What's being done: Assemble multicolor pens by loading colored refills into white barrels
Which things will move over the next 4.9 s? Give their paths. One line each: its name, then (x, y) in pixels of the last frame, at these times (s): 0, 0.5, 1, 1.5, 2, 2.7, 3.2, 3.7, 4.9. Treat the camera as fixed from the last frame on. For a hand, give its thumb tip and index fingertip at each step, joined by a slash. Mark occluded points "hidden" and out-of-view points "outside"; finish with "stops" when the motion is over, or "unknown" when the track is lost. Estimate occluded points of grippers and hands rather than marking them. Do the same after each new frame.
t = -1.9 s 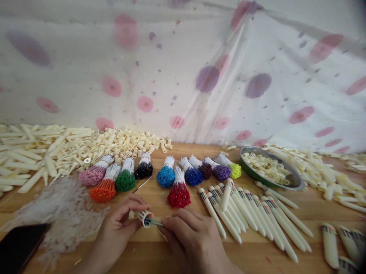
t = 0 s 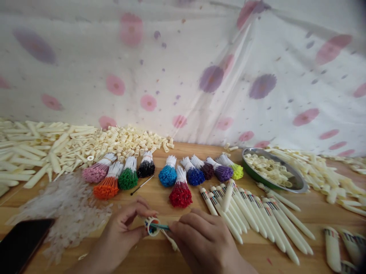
white multicolor pen barrel: (150, 225) (150, 225) (151, 227) (140, 213) (144, 210) (138, 208) (141, 209) (142, 211) (146, 214)
teal metal tweezers: (162, 227) (164, 230) (163, 231) (179, 214) (188, 224) stops
light blue refill bundle: (168, 173) (168, 173) (168, 173) (168, 173) (168, 173) (156, 181) stops
red refill bundle: (181, 191) (181, 191) (181, 191) (181, 191) (181, 191) (181, 191) (172, 185) stops
left hand: (153, 225)/(153, 219) (153, 225)/(152, 219) (153, 225)/(153, 220) (144, 211)/(147, 207) (145, 211)/(148, 208) (141, 206)/(141, 206) (143, 209)/(144, 208) (139, 209)/(147, 206) (140, 212)/(152, 208)
right hand: (176, 229)/(169, 233) (177, 230)/(169, 236) (177, 231)/(168, 235) (185, 215)/(184, 215) (190, 204)/(193, 208) (153, 177)/(155, 168) (177, 193)/(168, 177) (206, 164)/(207, 161) (205, 175)/(205, 173)

